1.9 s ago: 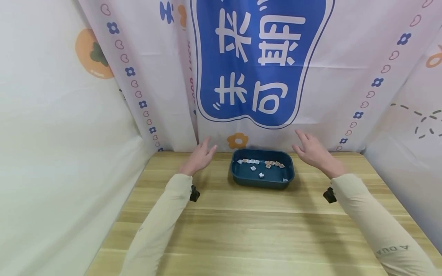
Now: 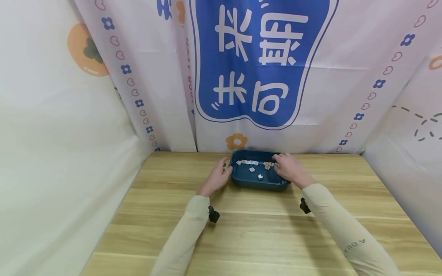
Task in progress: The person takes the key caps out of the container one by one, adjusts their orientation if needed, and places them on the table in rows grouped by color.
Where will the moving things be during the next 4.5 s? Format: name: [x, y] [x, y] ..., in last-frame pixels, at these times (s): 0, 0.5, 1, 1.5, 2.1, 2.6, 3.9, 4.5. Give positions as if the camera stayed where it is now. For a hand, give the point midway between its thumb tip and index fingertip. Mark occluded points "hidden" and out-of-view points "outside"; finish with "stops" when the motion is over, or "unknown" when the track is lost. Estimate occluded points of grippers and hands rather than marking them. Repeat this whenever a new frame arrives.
right hand: [267, 162] [262, 167] [259, 168] [259, 169] [258, 168] stops

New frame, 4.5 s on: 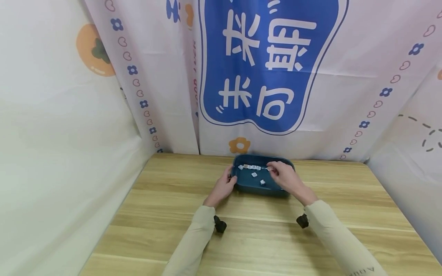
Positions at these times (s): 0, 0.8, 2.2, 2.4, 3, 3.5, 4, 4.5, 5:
pale pink keycap: [269, 169] [265, 180] [247, 203] [246, 206] [244, 213] stops
right hand: [262, 169] [257, 181] [240, 204] [239, 207] [238, 214] [238, 213] [242, 205] [245, 192] [250, 180]

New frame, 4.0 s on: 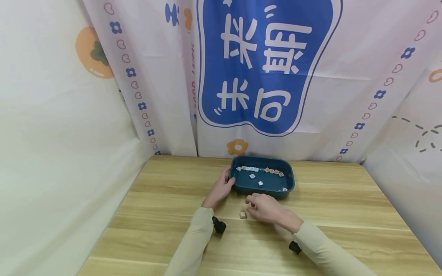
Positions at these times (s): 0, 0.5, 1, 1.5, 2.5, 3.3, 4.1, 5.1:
right hand: [240, 206] [243, 193] [249, 181] [255, 173] [258, 172] [258, 172] [258, 170] [254, 165]

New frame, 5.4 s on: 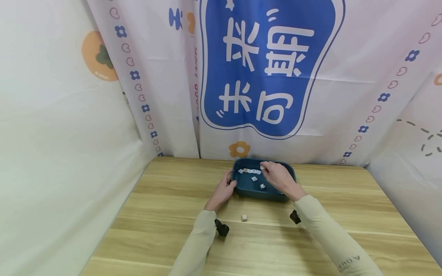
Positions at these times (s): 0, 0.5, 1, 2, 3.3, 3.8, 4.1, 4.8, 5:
pale pink keycap: [262, 167] [263, 170] [263, 178] [260, 193] [251, 214] [249, 217] stops
right hand: [254, 167] [255, 172] [256, 180] [252, 196] [244, 215] [242, 217] [242, 217] [245, 207] [246, 203]

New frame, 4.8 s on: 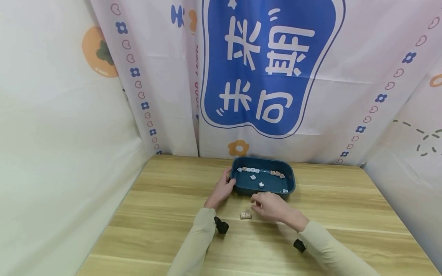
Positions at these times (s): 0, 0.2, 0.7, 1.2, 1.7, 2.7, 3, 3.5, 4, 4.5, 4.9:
right hand: [245, 205] [246, 202] [249, 192] [252, 182] [255, 174] [263, 171] stops

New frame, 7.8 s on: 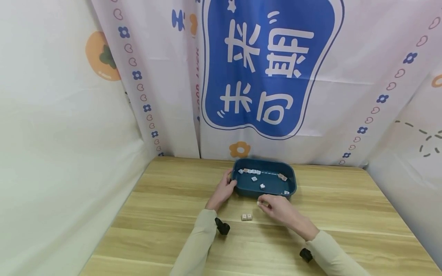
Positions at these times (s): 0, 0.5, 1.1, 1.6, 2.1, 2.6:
pale pink keycap: [259, 202] [257, 211] [254, 215] stops
right hand: [252, 204] [249, 212] [247, 216] [247, 216] [246, 216] [252, 201]

